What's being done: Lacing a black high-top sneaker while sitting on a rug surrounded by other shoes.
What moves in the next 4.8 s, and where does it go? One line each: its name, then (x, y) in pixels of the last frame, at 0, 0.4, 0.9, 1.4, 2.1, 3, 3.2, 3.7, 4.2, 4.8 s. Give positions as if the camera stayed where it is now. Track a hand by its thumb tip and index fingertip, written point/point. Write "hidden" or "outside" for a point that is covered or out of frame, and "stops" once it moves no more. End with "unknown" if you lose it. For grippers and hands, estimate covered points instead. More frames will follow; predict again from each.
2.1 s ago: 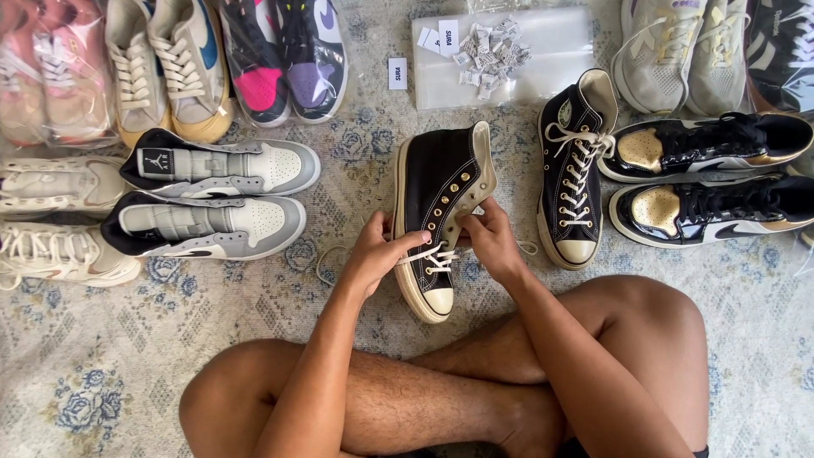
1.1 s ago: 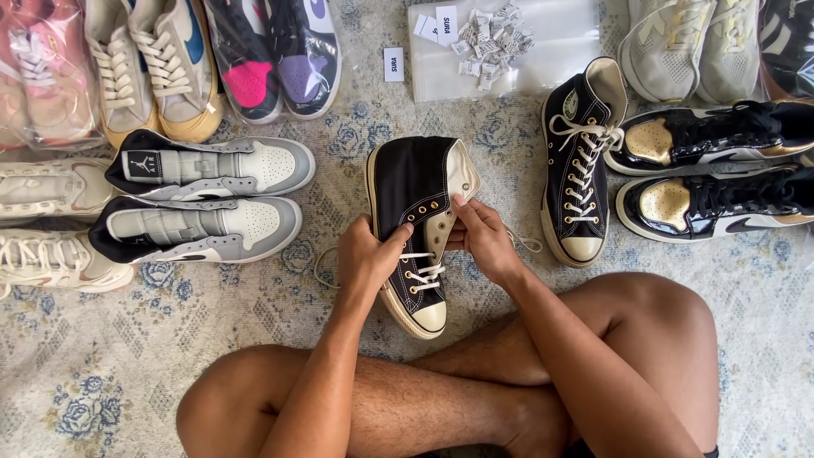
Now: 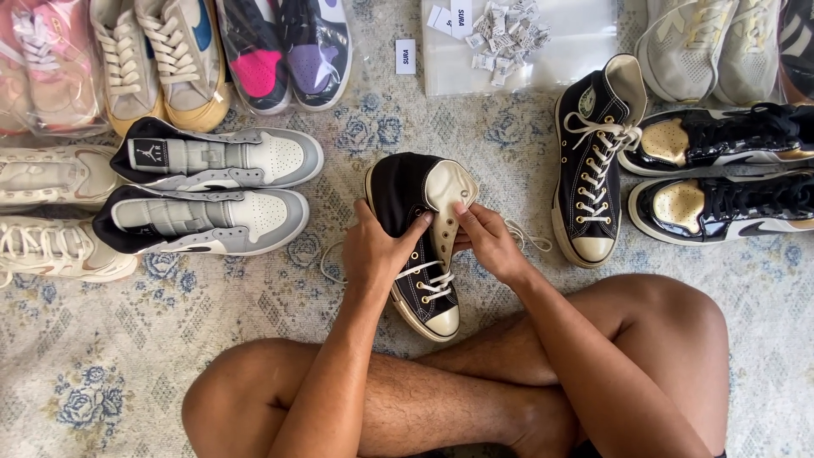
white shoelace: (432, 281) (430, 288) (441, 269) (438, 270) stops
left hand: (430, 215)/(374, 212) (418, 212)/(370, 224) (429, 232)/(382, 197) (429, 237)/(383, 196) (420, 235)/(377, 199) (430, 254)/(431, 245) (431, 253)/(431, 248) (426, 247)/(425, 249) (412, 251)/(406, 255) (433, 246)/(433, 241)
right hand: (462, 207)/(445, 219) (456, 215)/(439, 228) (473, 198)/(458, 211) (447, 233)/(451, 224) (446, 239)/(445, 229) (450, 226)/(447, 228) (451, 227)/(451, 226) (444, 273)/(447, 270) (458, 261)/(461, 260) (455, 262)/(455, 264)

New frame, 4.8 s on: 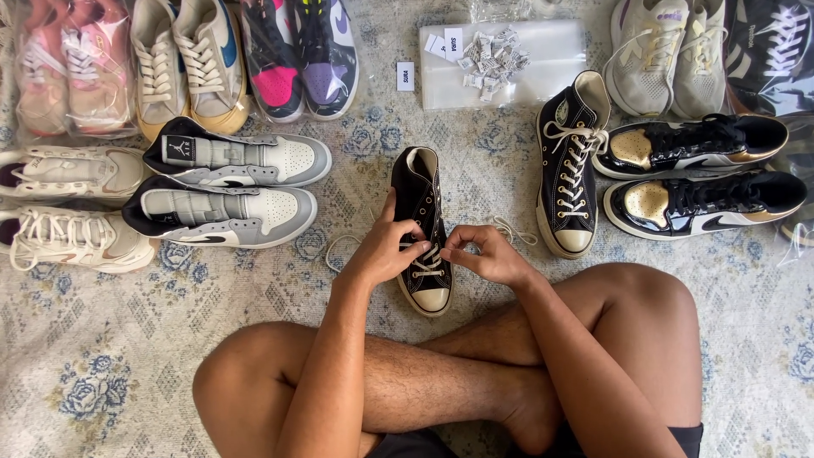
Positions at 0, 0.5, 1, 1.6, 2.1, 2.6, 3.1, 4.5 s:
black high-top sneaker: (421, 229) (421, 227) (421, 227) (421, 228) (420, 227) (420, 226) (420, 226) (448, 195)
white shoelace: (430, 261) (430, 260) (432, 260) (433, 259) (433, 257) (432, 256) (436, 255) (441, 230)
left hand: (428, 242)/(427, 239) (423, 243)/(425, 242) (421, 247)/(415, 250) (425, 248)/(420, 253) (417, 248)/(414, 253) (416, 246)/(413, 251) (411, 246)/(410, 253) (417, 238)/(410, 252)
right hand: (448, 257)/(448, 259) (447, 252)/(447, 255) (456, 256)/(456, 261) (456, 249)/(458, 254) (462, 246)/(461, 251) (463, 248)/(462, 254) (470, 233)/(481, 242) (477, 187)/(474, 208)

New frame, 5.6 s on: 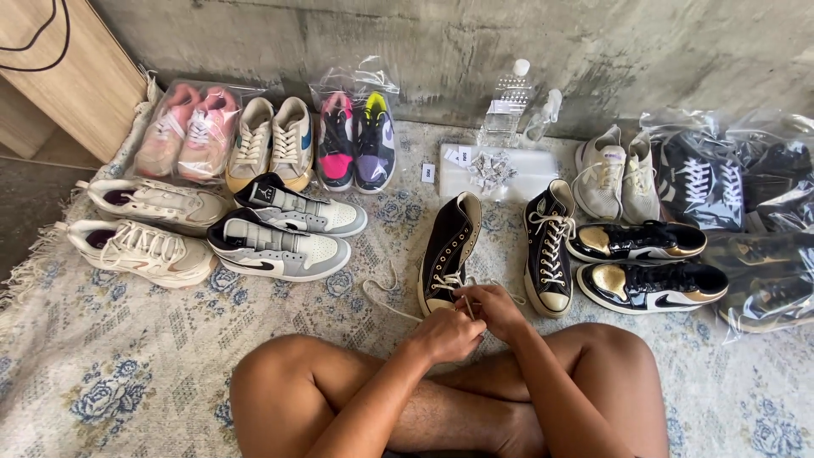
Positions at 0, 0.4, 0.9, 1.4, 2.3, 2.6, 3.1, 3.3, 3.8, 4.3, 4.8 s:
white shoelace: (439, 303) (445, 296) (468, 289) (468, 289) (477, 258) (468, 264) (461, 264) (465, 261) (463, 278) (472, 247) (478, 211)
left hand: (474, 336)/(469, 338) (482, 347)/(467, 347) (465, 309)/(455, 316) (441, 289)/(440, 297) (358, 245)/(368, 252) (359, 245)/(367, 257) (354, 243)/(364, 245) (362, 243)/(372, 241) (375, 246)/(381, 243) (382, 248)/(385, 241) (387, 191)/(392, 187)
right hand: (467, 288)/(457, 294) (458, 276)/(459, 286) (488, 280)/(482, 285) (526, 271)/(520, 267) (613, 257)/(588, 252) (610, 258)/(585, 254) (583, 261)/(573, 262) (594, 261)/(581, 264) (547, 259)/(539, 255) (521, 264)/(533, 239) (515, 228)/(524, 187)

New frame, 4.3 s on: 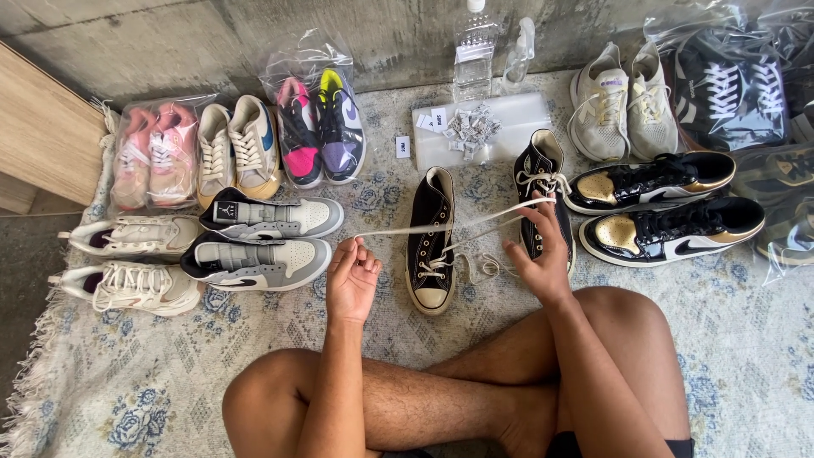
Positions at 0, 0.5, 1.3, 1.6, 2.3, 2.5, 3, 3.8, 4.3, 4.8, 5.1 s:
white shoelace: (448, 232) (446, 192) (437, 260) (438, 260) (439, 260) (444, 261) (446, 258) (441, 245) (441, 252) (438, 257) (445, 259)
left hand: (352, 247)/(355, 239) (341, 189)/(346, 182) (415, 263)/(415, 254) (425, 269)/(427, 261) (425, 268)/(427, 256) (430, 261)/(435, 250) (447, 253)/(445, 251) (437, 247)/(436, 248) (435, 239)/(439, 238) (421, 247)/(432, 234) (436, 269)/(440, 262)
right hand: (506, 243)/(516, 212) (494, 202)/(497, 155) (458, 270)/(447, 248) (453, 275)/(453, 259) (467, 259)/(470, 263) (461, 263)/(465, 269) (456, 264)/(464, 270) (440, 263)/(452, 277) (445, 263)/(454, 278) (447, 246)/(456, 275) (460, 244)/(469, 236)

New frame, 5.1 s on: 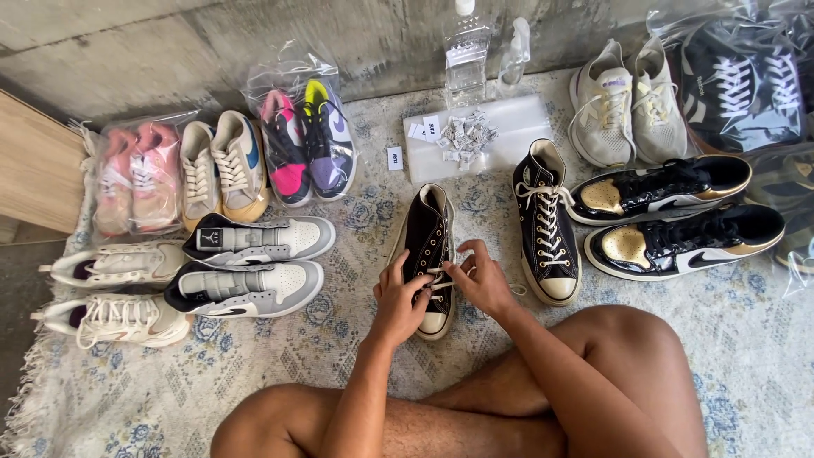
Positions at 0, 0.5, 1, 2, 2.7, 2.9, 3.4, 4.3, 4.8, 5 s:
white shoelace: (438, 279) (441, 275) (447, 273) (447, 274) (442, 279) (432, 291) (428, 296) (424, 283) (428, 292) (432, 292)
left hand: (428, 290)/(433, 281) (431, 288)/(434, 277) (429, 285)/(434, 277) (421, 279)/(423, 275) (414, 286)/(423, 275) (406, 306)/(411, 296) (435, 297)/(434, 290) (417, 283)/(422, 283) stops
right hand: (452, 263)/(462, 252) (445, 262)/(455, 269) (464, 262)/(476, 270) (477, 266)/(496, 274) (487, 297)/(486, 299) (477, 330)/(481, 342) (406, 294)/(407, 326) (438, 302)/(429, 282) (445, 313)/(433, 297) (452, 321)/(442, 304)

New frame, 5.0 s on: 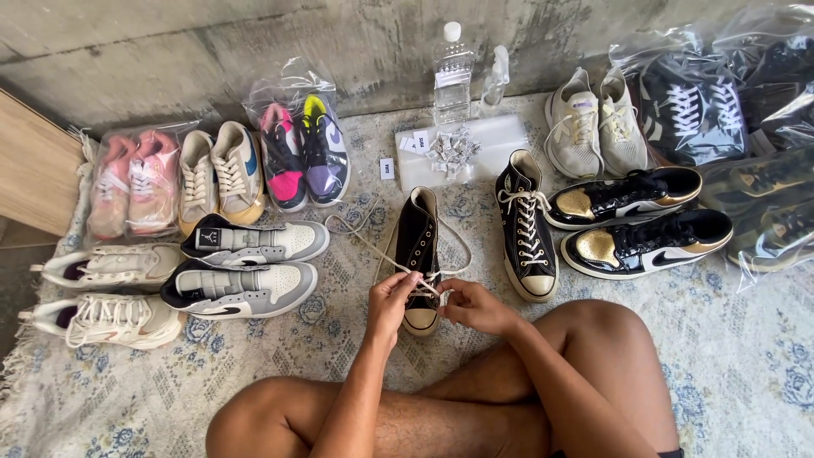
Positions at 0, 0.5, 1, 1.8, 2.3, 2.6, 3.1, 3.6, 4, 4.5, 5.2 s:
left hand: (417, 275)/(420, 275) (410, 272)/(413, 274) (410, 273)/(412, 274) (402, 272)/(404, 272) (399, 271)/(401, 271) (399, 271)/(401, 271) (392, 270)/(393, 270) (380, 266)/(383, 267) (371, 268)/(373, 269) (374, 265)/(377, 265) (431, 281)/(433, 282)
right hand: (444, 310)/(435, 296) (448, 311)/(446, 307) (445, 301)/(442, 307) (457, 308)/(458, 313) (464, 315)/(461, 316) (458, 322)/(449, 321) (464, 314)/(458, 317) (477, 312)/(477, 315) (475, 318)/(474, 321) (480, 315)/(488, 316) (428, 299)/(429, 295)

